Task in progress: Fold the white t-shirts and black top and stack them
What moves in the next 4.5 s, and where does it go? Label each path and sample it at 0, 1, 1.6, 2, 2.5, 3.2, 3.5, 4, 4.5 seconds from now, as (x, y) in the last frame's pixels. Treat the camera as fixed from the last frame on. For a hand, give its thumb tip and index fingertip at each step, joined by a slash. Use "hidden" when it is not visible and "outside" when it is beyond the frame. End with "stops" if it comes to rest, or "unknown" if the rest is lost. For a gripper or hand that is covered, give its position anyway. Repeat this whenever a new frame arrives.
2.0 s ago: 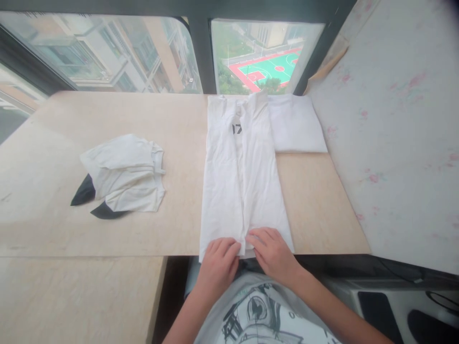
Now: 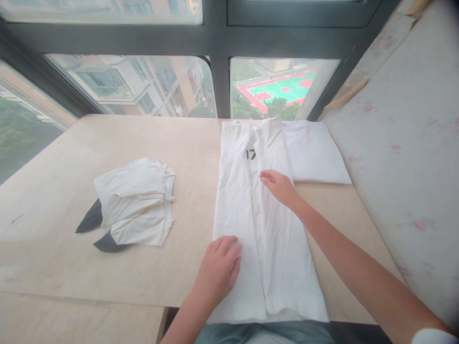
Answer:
white t-shirt with black number: (261, 212) (257, 194) (257, 194) (257, 193) (255, 192) (256, 196) (256, 197) (256, 198) (256, 202)
left hand: (236, 257)/(243, 249) (237, 125)/(235, 128) (228, 124)/(228, 125) (235, 115)/(233, 117) (235, 111)/(234, 114) (237, 121)/(236, 122) (234, 128)/(237, 123) (257, 133)/(256, 131) (255, 133)/(256, 128)
right hand: (262, 179)/(259, 175) (242, 122)/(240, 121) (241, 122)/(243, 123) (241, 115)/(240, 119) (244, 124)/(242, 128) (239, 132)/(241, 131) (240, 133)/(242, 132) (266, 128)/(261, 126) (264, 123)/(264, 119)

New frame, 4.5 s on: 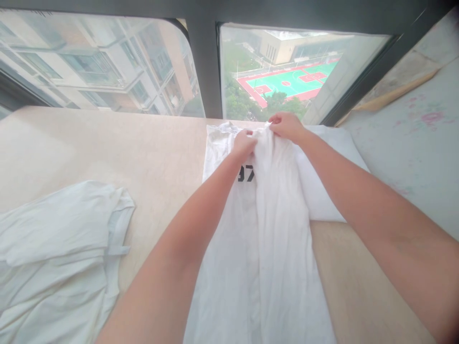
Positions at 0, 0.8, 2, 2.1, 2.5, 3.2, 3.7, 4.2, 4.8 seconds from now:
white t-shirt with black number: (255, 239) (257, 268) outside outside (248, 250) (241, 217) (240, 222) outside outside
left hand: (255, 143)/(257, 135) outside unknown
right hand: (268, 129)/(268, 123) outside/(257, 331) unknown

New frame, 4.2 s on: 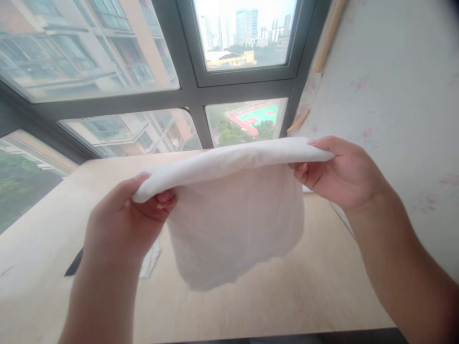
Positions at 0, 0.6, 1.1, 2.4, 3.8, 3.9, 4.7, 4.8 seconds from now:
white t-shirt with black number: (235, 205) (296, 129) (282, 168) (277, 174) stops
white "STAY ACTIVE" t-shirt: (151, 260) (151, 260) (151, 260) (151, 260) (151, 260) (151, 260) (128, 242) (140, 241)
black top: (75, 265) (75, 265) (75, 265) (75, 265) (75, 265) (75, 265) (81, 272) (95, 270)
left hand: (148, 174)/(151, 189) (255, 143)/(255, 145) (261, 206)/(261, 209) (253, 199)/(250, 204) (254, 249)/(259, 234) (255, 260)/(261, 245) (137, 239)/(123, 230) (143, 240)/(133, 231)
right hand: (306, 141)/(291, 146) (348, 131)/(352, 126) (316, 206)/(312, 202) (285, 153)/(286, 148) (265, 223)/(259, 214) (262, 234)/(255, 225) (263, 247)/(254, 241) (263, 247)/(254, 242)

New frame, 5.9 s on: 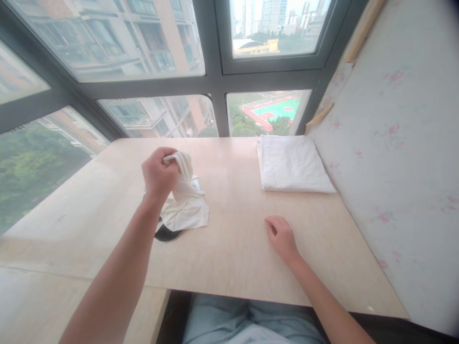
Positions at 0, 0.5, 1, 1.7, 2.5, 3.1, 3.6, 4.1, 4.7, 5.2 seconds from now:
white "STAY ACTIVE" t-shirt: (185, 193) (166, 190) (181, 200) (177, 201) (168, 204) (216, 215) (243, 250) (241, 255) (237, 249) (231, 252)
left hand: (173, 162)/(176, 154) (122, 165)/(125, 150) (195, 204)/(190, 193) unknown
right hand: (272, 225)/(265, 222) (273, 226)/(265, 223) (277, 227)/(266, 222) (277, 228)/(266, 223) (271, 226)/(266, 224) (257, 222)/(249, 220) (267, 221)/(258, 227) (287, 228)/(285, 233) (290, 207)/(288, 209) (270, 208)/(268, 208)

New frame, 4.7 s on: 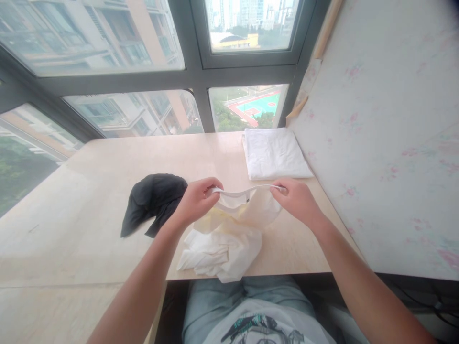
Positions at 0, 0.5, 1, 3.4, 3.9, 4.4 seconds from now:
white "STAY ACTIVE" t-shirt: (228, 234) (221, 236) (222, 227) hidden (250, 193) (246, 196)
left hand: (215, 195)/(221, 194) (217, 190)/(225, 187) (196, 179)/(201, 179) unknown
right hand: (273, 190)/(271, 193) (255, 193)/(254, 194) (267, 200)/(259, 195) unknown

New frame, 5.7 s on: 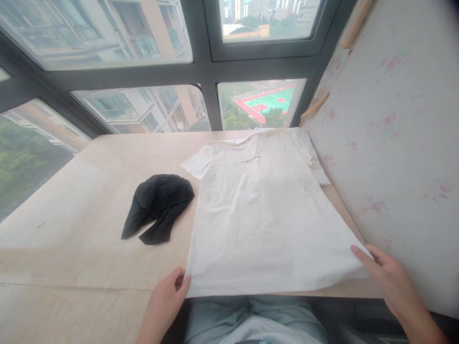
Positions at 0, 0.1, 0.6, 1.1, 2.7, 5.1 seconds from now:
white "STAY ACTIVE" t-shirt: (258, 215) (258, 217) (259, 213) (255, 206) (252, 196) (265, 205)
left hand: (189, 277)/(185, 287) (189, 278)/(184, 290) (200, 216)/(197, 209) (198, 174)/(194, 167) (211, 179)/(213, 169) unknown
right hand: (353, 249)/(355, 257) (348, 251)/(349, 254) (316, 215)/(316, 215) (220, 154)/(220, 155) unknown

